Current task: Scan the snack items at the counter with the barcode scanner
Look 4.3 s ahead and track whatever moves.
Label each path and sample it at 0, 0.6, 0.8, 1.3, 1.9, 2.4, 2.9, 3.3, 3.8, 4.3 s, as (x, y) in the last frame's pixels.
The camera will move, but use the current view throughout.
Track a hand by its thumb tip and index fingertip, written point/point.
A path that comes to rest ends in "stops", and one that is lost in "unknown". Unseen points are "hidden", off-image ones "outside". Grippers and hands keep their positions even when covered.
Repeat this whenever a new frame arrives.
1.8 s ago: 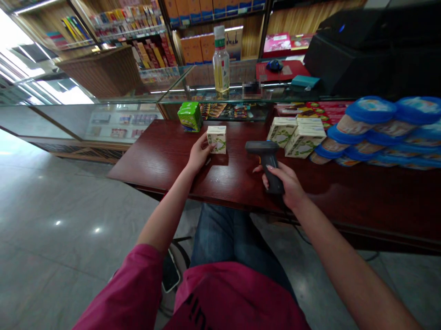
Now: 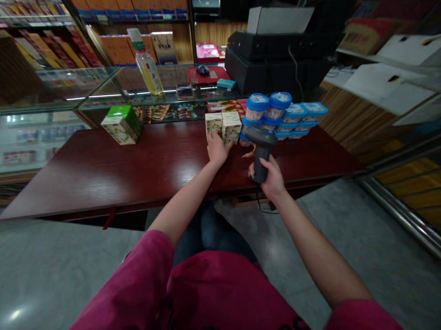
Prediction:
black barcode scanner: (261, 148) (202, 142) (186, 131) (191, 132) (189, 138) (191, 133) (192, 134) (190, 133) (188, 137) (188, 139)
white and green carton: (232, 131) (168, 133) (158, 127) (162, 132) (161, 124) (164, 128) (164, 128) (162, 127) (138, 142) (114, 138)
left hand: (233, 141)/(221, 132) (172, 141)/(164, 135) (165, 136)/(157, 129) (166, 146)/(156, 129) (163, 126)/(165, 128) (162, 138)/(164, 132) (164, 134)/(158, 127) (175, 134)/(148, 117) (151, 147)/(129, 140) (127, 145)/(101, 133)
right hand: (259, 159)/(255, 153) (199, 151)/(200, 148) (182, 140)/(185, 137) (188, 136)/(191, 139) (185, 144)/(186, 146) (188, 137)/(191, 142) (188, 137)/(191, 142) (187, 136)/(190, 140) (185, 138)/(188, 142) (185, 141)/(187, 143)

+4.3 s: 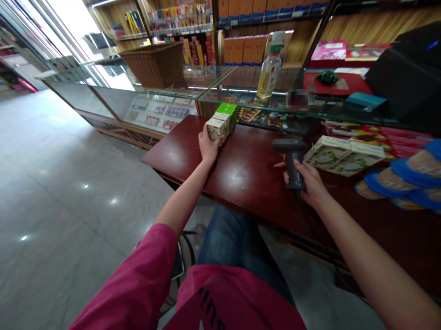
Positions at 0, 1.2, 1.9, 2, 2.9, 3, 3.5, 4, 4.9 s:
black barcode scanner: (292, 159) (348, 161) (327, 160) (311, 159) (306, 148) (305, 149) (293, 157) (294, 156) (305, 151)
white and green carton: (327, 153) (317, 151) (275, 137) (261, 132) (266, 136) (266, 136) (260, 132) (261, 134) (265, 134)
left hand: (220, 138)/(208, 123) (315, 150)/(312, 141) (270, 144)/(269, 131) (260, 138)/(257, 128) (264, 143)/(260, 123) (266, 144)/(265, 129) (264, 131)/(258, 132) (264, 135)/(256, 129) (264, 141)/(259, 131)
right hand: (290, 160)/(286, 161) (362, 168)/(326, 161) (333, 166)/(313, 161) (319, 161)/(301, 157) (310, 148)/(297, 152) (309, 149)/(297, 152) (295, 163)/(283, 160) (299, 160)/(285, 158) (309, 151)/(295, 152)

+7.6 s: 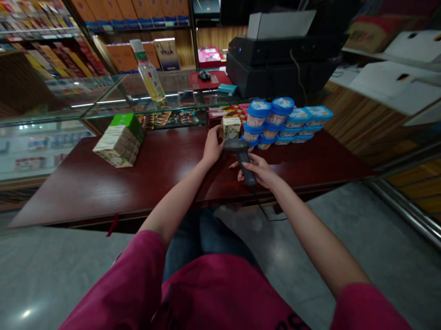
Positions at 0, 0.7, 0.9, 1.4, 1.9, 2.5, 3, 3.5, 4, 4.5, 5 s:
black barcode scanner: (242, 157) (238, 155) (217, 150) (198, 141) (195, 143) (197, 142) (200, 141) (200, 140) (200, 141) (201, 143) (191, 149)
white and green carton: (231, 128) (187, 134) (163, 133) (169, 136) (171, 133) (171, 133) (167, 135) (165, 135) (160, 154) (109, 166) (111, 163)
left hand: (226, 140)/(222, 127) (189, 139)/(179, 132) (169, 135)/(154, 132) (169, 142)/(158, 128) (170, 131)/(167, 132) (169, 130)/(169, 130) (162, 136)/(160, 129) (176, 139)/(157, 125) (168, 160)/(153, 148) (123, 170)/(99, 163) (128, 167)/(100, 161)
right hand: (242, 164)/(238, 157) (238, 161)/(235, 157) (216, 156)/(215, 154) (198, 140)/(196, 144) (194, 144)/(195, 147) (195, 142)/(196, 146) (199, 139)/(196, 144) (198, 138)/(197, 144) (200, 139)/(197, 143) (200, 141)/(197, 144) (191, 149)/(188, 152)

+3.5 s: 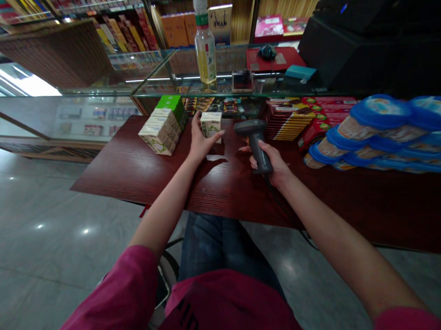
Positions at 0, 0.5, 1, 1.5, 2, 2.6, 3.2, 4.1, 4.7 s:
black barcode scanner: (255, 141) (255, 143) (255, 145) (245, 153) (250, 143) (295, 147) (245, 135) (249, 135) (250, 135)
white and green carton: (211, 126) (201, 148) (149, 151) (152, 148) (148, 149) stops
flat yellow and brown snack pack: hidden hidden hidden hidden hidden (284, 109) (223, 127) (214, 129) (201, 120)
left hand: (221, 133)/(203, 112) (209, 156)/(196, 140) (162, 157)/(141, 146) (166, 154)/(143, 143) (199, 156)/(190, 141) (268, 125)/(283, 111) (213, 130)/(216, 125) (209, 136)/(214, 125) (209, 130)/(206, 120)
right hand: (256, 139)/(248, 144) (258, 141)/(249, 143) (256, 143)/(248, 145) (248, 155)/(237, 154) (255, 146)/(246, 145) (280, 167)/(282, 147) (244, 152)/(239, 143) (246, 148)/(244, 142) (247, 146)/(243, 141)

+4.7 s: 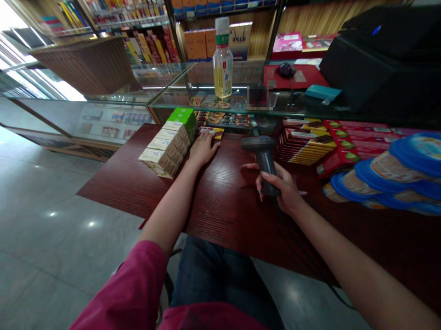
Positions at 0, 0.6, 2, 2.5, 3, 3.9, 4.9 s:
black barcode scanner: (264, 159) (315, 140) (270, 162) (270, 162) (270, 162) (303, 147) (254, 171)
flat yellow and brown snack pack: hidden hidden (235, 142) (225, 146) (219, 134) (213, 126) (209, 130)
left hand: (219, 144)/(217, 134) (275, 148)/(289, 127) (221, 145)/(223, 139) (219, 152)/(224, 138) (210, 140)/(220, 131) (221, 138)/(227, 123) (232, 147)/(232, 149)
right hand: (260, 172)/(255, 164) (299, 156)/(302, 139) (267, 176)/(260, 170) (267, 175)/(260, 170) (267, 175)/(262, 170) (290, 159)/(294, 150) (255, 187)/(250, 177)

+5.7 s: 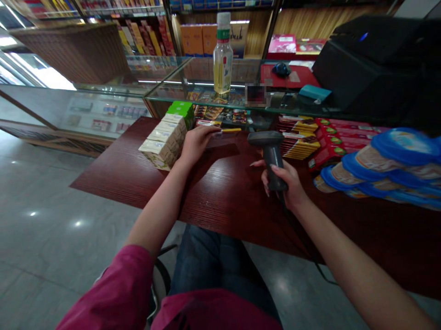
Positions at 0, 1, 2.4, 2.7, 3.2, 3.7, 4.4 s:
black barcode scanner: (271, 155) (301, 142) (262, 159) (266, 156) (265, 157) (274, 150) (310, 136)
flat yellow and brown snack pack: (226, 134) (211, 123) (209, 122) hidden hidden hidden hidden
flat yellow and brown snack pack: hidden hidden (237, 144) (218, 120) (210, 121) (210, 120) (219, 122)
left hand: (213, 134)/(221, 130) (214, 137)/(213, 122) (230, 142)/(233, 141) (206, 127)/(212, 122) (205, 132)/(210, 120) (209, 136)/(208, 120) (254, 138)/(261, 132)
right hand: (270, 165)/(263, 161) (288, 152)/(289, 150) (261, 170)/(255, 163) (265, 167)/(258, 162) (262, 167)/(256, 161) (270, 162)/(268, 155) (297, 154)/(293, 147)

